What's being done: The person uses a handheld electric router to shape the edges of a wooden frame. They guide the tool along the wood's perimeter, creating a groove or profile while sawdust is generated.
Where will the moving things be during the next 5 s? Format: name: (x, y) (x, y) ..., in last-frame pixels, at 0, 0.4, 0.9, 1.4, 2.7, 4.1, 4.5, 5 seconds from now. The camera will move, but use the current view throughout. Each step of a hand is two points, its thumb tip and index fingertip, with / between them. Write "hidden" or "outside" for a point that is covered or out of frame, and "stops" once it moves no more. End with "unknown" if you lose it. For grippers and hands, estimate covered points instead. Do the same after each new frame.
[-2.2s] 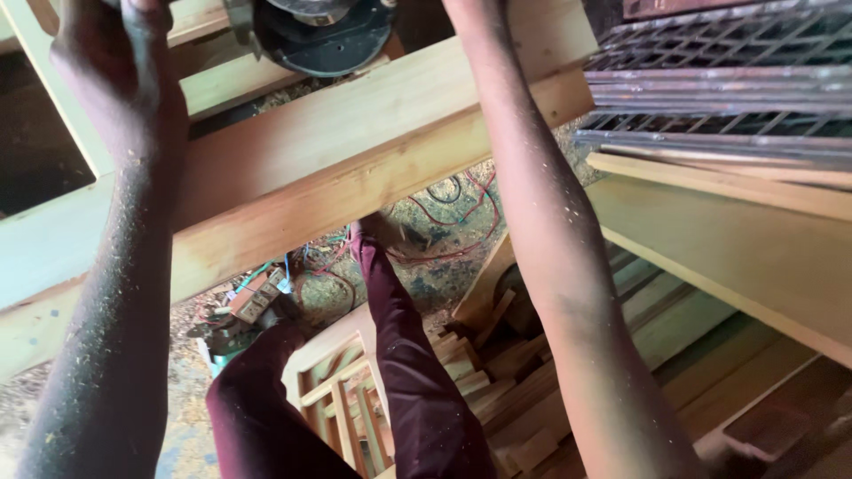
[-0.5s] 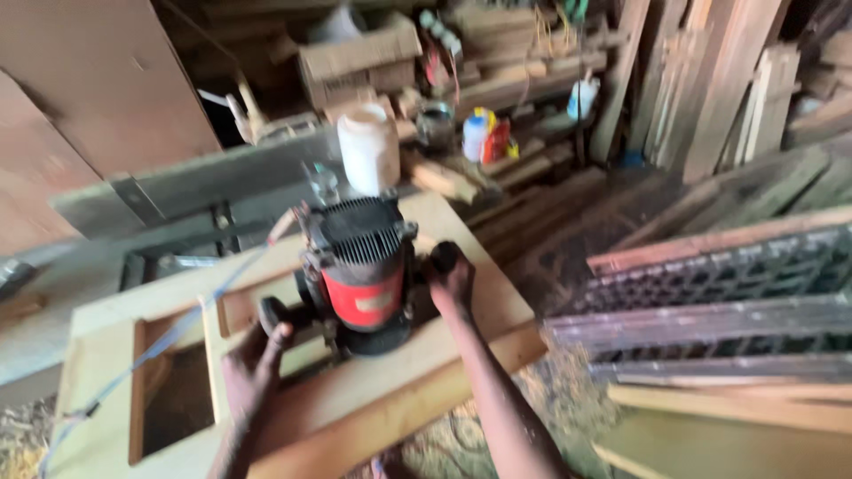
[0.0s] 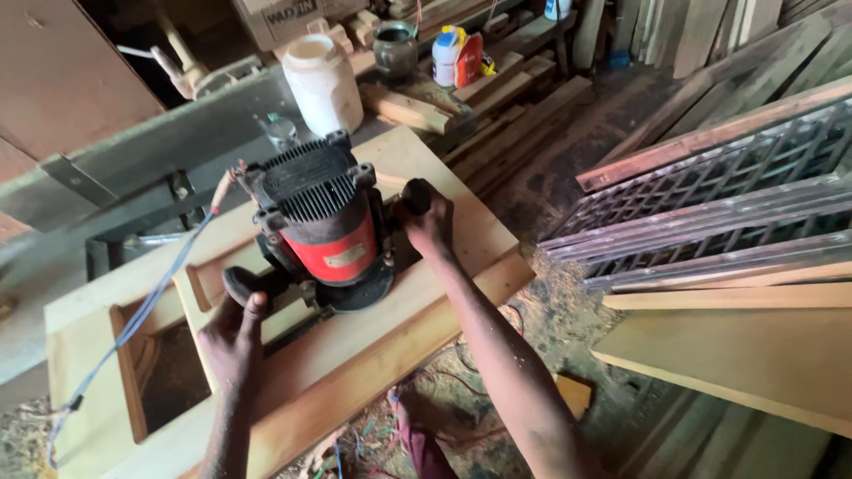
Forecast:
red and black electric router: (326, 233) (329, 232) (331, 232) (354, 223) (331, 233) (338, 224) (337, 221) (340, 228)
left hand: (258, 292)/(251, 286) (260, 290)/(253, 286) (262, 293)/(253, 286) (266, 288)/(253, 271) (240, 285)/(241, 271) (252, 287)/(249, 266) (251, 282)/(251, 266) (261, 289)/(259, 283)

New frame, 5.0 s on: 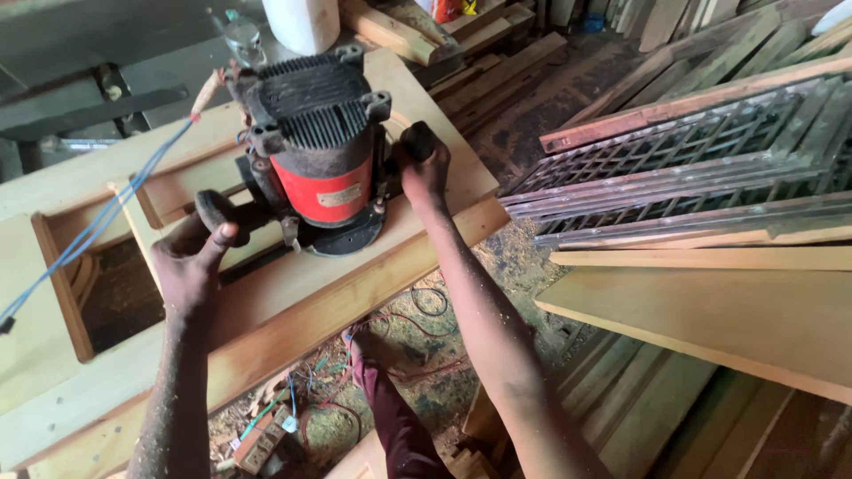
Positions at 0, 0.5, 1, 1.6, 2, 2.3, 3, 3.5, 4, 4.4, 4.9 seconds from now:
red and black electric router: (321, 165) (316, 175) (324, 182) (326, 175) (328, 163) (327, 165) (333, 159) (335, 152) (333, 144) (335, 142) (335, 132)
left hand: (232, 226)/(227, 220) (234, 234)/(232, 232) (235, 239)/(231, 237) (218, 194)/(230, 187) (235, 111)/(259, 110) (223, 119)/(252, 134) (211, 183)/(212, 205) (212, 202)/(215, 190) (216, 200)/(216, 189) (218, 198)/(211, 187) (214, 194)/(206, 181)
right hand: (397, 145)/(402, 147) (393, 153)/(399, 155) (400, 160)/(405, 161) (411, 185)/(423, 180) (389, 218)/(405, 233) (394, 219)/(413, 226) (411, 147)/(412, 152) (411, 143)/(413, 147) (407, 142)/(409, 143) (413, 139)/(417, 140) (417, 128)/(428, 127)

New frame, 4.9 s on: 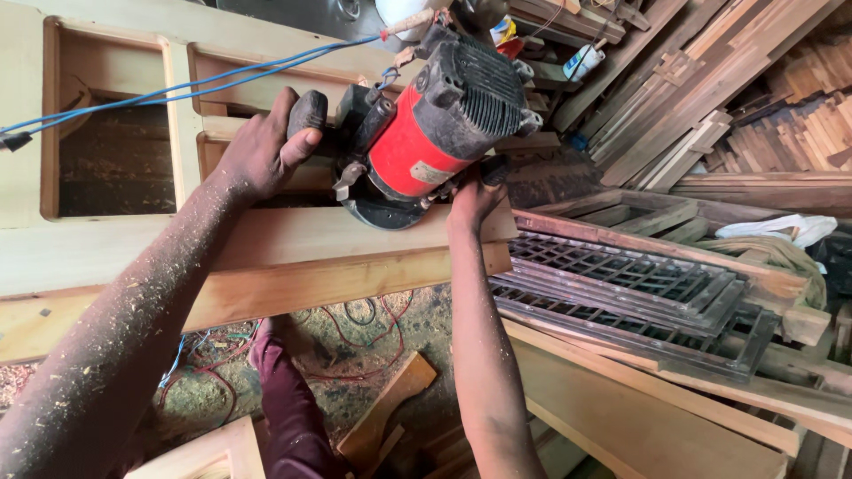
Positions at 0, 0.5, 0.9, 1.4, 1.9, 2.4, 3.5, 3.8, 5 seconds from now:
red and black electric router: (429, 133) (427, 134) (425, 136) (432, 124) (431, 118) (429, 108) (424, 113) (414, 109) (412, 156)
left hand: (317, 133)/(297, 112) (316, 132)/(293, 101) (313, 137)/(288, 113) (317, 126)/(298, 96) (315, 114)/(288, 90) (314, 113)/(282, 86) (308, 110)/(282, 69) unknown
right hand: (477, 163)/(485, 168) (476, 160)/(477, 161) (476, 156)/(481, 159) (479, 149)/(485, 149) (479, 142)/(478, 147) (480, 136)/(487, 137) (479, 138)/(483, 138) (472, 143)/(469, 151) unknown

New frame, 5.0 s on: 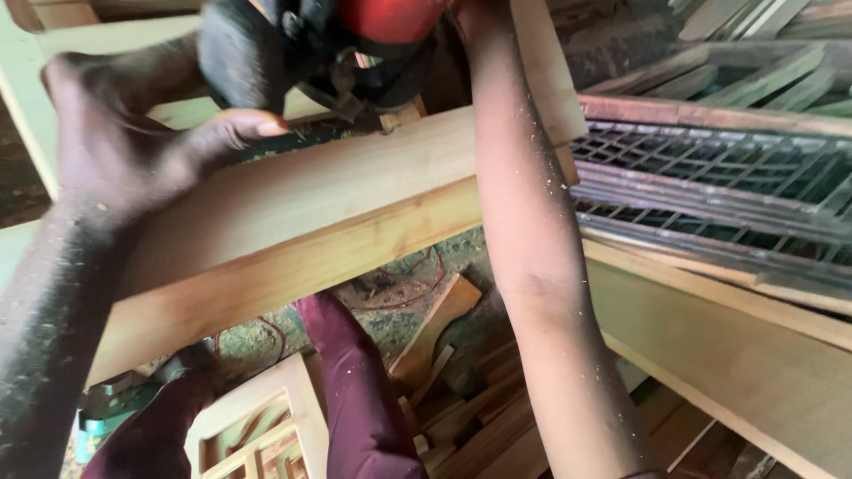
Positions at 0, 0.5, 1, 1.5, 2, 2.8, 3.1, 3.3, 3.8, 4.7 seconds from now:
red and black electric router: (373, 27) (364, 37) (388, 17) (400, 8) (413, 14) (418, 6) (411, 4) (401, 4) (389, 20) (372, 22)
left hand: (274, 130)/(224, 59) (151, 31)/(160, 13) (179, 54)/outside (172, 89)/outside (171, 114)/(122, 9) (140, 34)/outside (140, 14)/outside (125, 13)/outside (129, 17)/outside outside/(85, 4)

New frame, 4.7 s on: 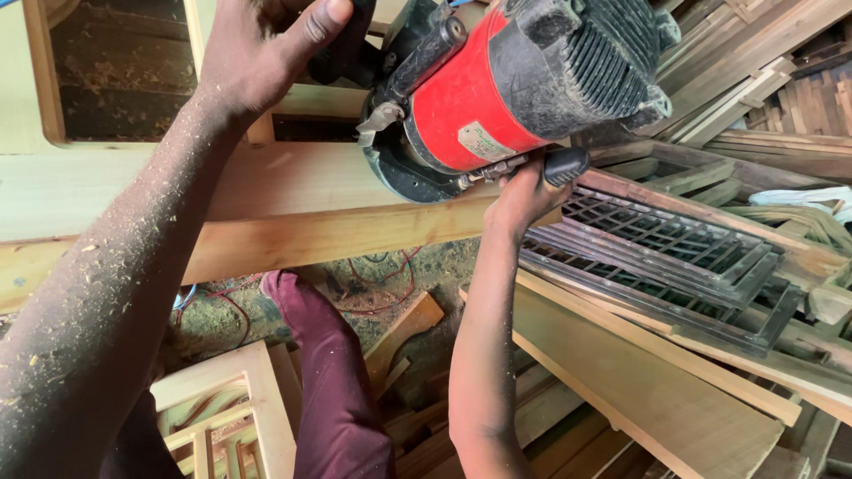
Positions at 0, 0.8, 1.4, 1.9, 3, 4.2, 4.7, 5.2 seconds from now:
red and black electric router: (491, 93) (480, 100) (473, 100) (467, 96) (468, 86) (451, 87) (440, 86) (430, 85)
left hand: (340, 10)/(326, 36) outside outside outside (309, 41)/(298, 11) outside/(247, 6) outside outside/(215, 20)
right hand: (542, 146)/(555, 151) (534, 150)/(536, 150) (528, 153)/(536, 151) (524, 151)/(525, 155) (522, 151)/(531, 147) (510, 141)/(533, 145) (503, 133)/(510, 125) (492, 136)/(499, 130)

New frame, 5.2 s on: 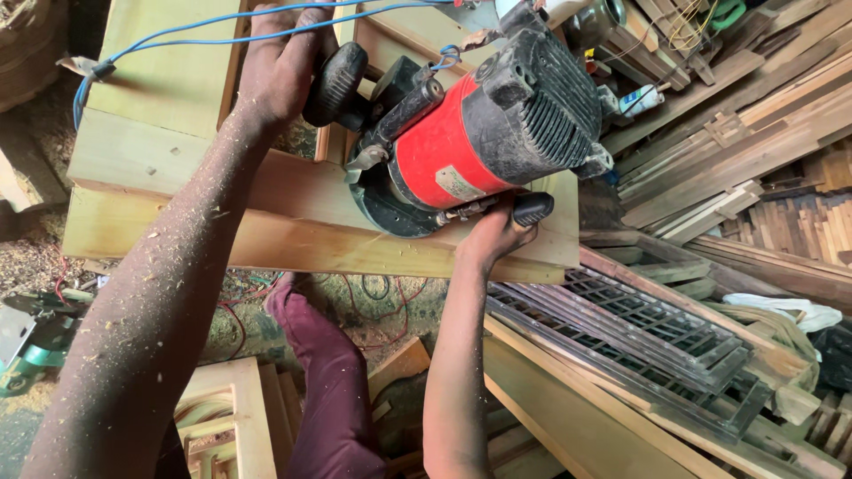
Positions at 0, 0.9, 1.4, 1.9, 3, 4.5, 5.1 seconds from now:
red and black electric router: (466, 138) (459, 140) (456, 136) (448, 133) (432, 136) (412, 126) (435, 129)
left hand: (323, 6)/(323, 56) outside/(307, 38) outside/(308, 26) (301, 11)/(302, 5) outside/(269, 60) (294, 19)/(303, 16) (319, 37)/(300, 69)
right hand: (511, 188)/(516, 185) (503, 185)/(509, 181) (502, 182)/(509, 177) (495, 183)/(498, 184) (482, 178)/(488, 169) (461, 202)/(475, 201) (478, 195)/(481, 189)

